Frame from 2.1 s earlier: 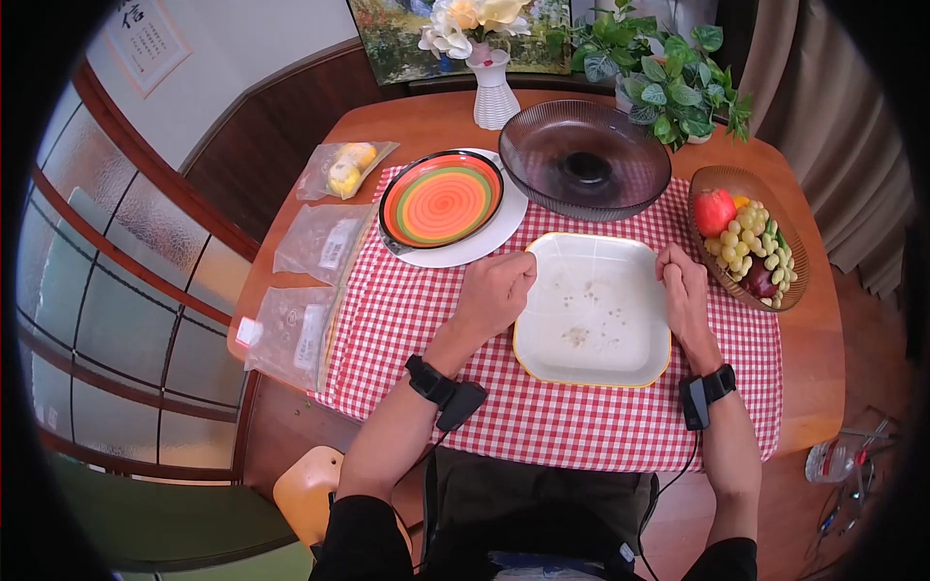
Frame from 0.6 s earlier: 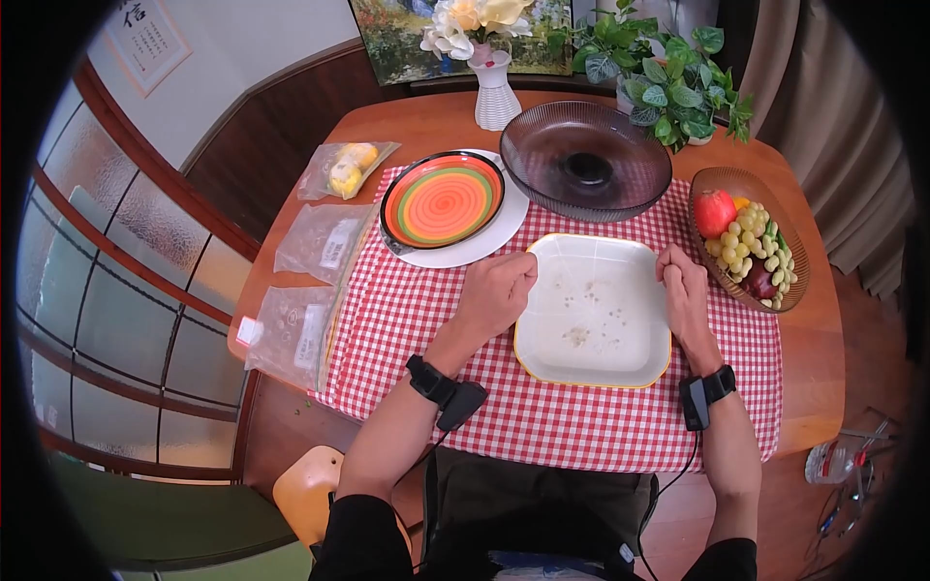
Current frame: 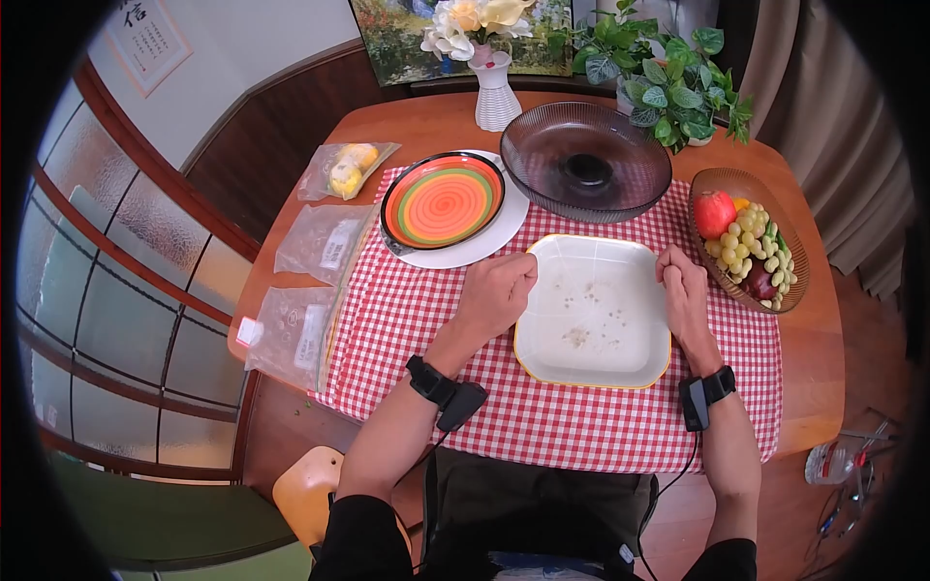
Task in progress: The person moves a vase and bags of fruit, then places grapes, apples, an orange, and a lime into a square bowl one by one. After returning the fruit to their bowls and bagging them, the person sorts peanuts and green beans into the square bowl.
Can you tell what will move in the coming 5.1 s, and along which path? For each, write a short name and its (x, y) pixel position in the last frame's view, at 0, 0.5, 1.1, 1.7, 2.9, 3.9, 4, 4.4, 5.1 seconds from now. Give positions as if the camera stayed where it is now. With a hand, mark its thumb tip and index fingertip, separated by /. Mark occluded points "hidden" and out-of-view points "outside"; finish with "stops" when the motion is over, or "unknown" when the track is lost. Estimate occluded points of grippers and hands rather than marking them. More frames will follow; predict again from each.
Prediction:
left hand: (521, 272)/(520, 280) (524, 273)/(521, 279) (524, 273)/(521, 279) (523, 273)/(520, 279) (517, 264)/(523, 269) (519, 260)/(522, 250) stops

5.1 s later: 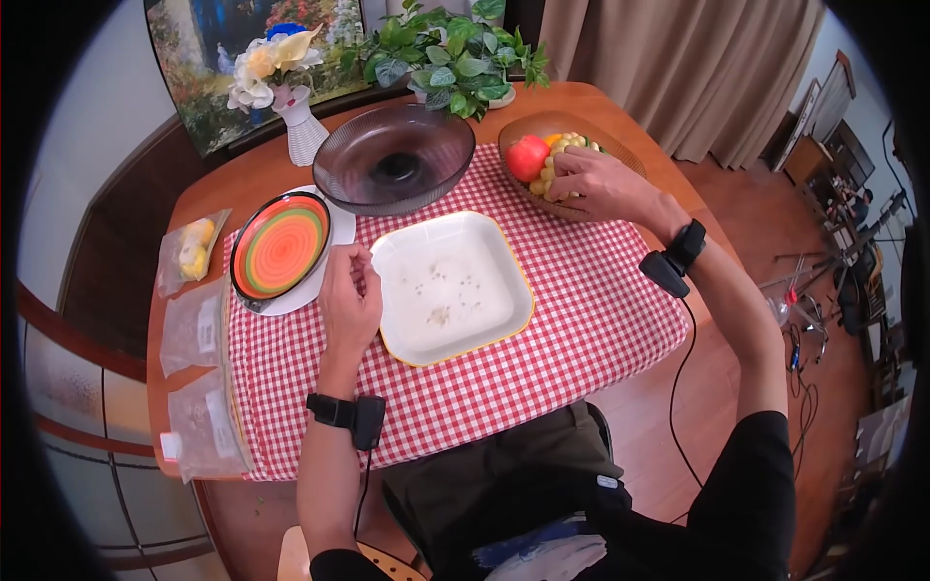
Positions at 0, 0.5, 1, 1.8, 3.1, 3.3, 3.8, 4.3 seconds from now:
bunch of green grapes: (552, 170) (552, 170) (552, 170) (551, 169) (609, 99) (616, 89) (444, 205) (443, 250)
left hand: (366, 267)/(361, 255) (370, 267)/(365, 254) (369, 268)/(368, 258) (372, 267)/(369, 258) (370, 267)/(368, 257) (369, 266)/(367, 256) (393, 275)/(389, 245) (416, 285)/(412, 266)
right hand: (555, 206)/(560, 196) (552, 204)/(560, 193) (569, 186)/(577, 177) (565, 195)/(571, 184) (640, 32)/(638, 35) (652, 18)/(646, 20) (484, 90)/(473, 96) (486, 178)/(484, 181)

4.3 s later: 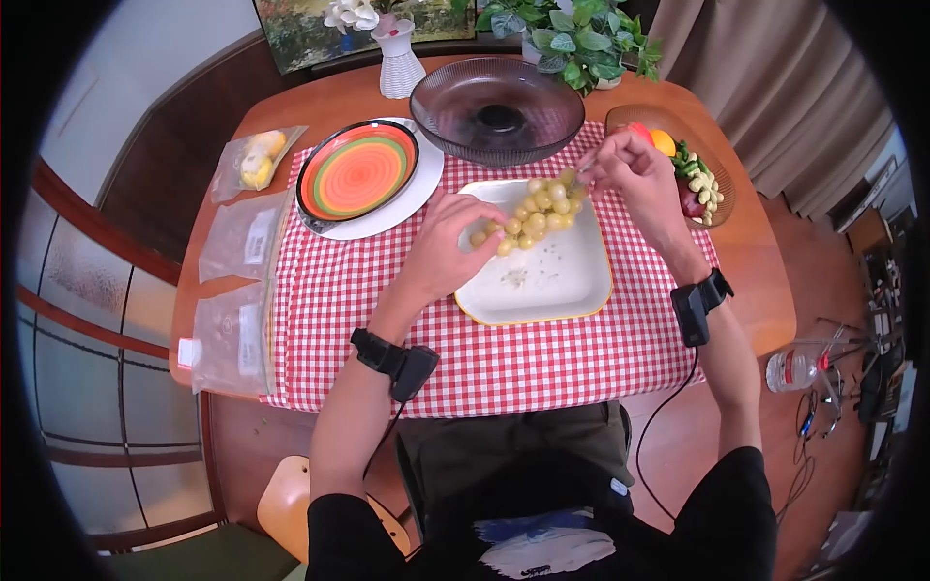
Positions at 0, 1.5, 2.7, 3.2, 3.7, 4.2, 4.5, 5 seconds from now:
bunch of green grapes: (539, 212) (532, 222) (540, 239) (539, 240) (541, 235) stops
left hand: (499, 240)/(499, 221) (487, 248)/(493, 232) (501, 247)/(500, 240) (501, 247)/(502, 237) (511, 259)/(513, 234) (508, 242)/(500, 226) (518, 252)/(510, 231) (511, 254)/(513, 238)
right hand: (598, 152)/(594, 155) (579, 225)/(581, 215) (580, 229)/(581, 217) (579, 227)/(582, 223) (583, 233)/(579, 217) (580, 240)/(580, 226) (579, 239)/(578, 228) (582, 231)/(582, 221)

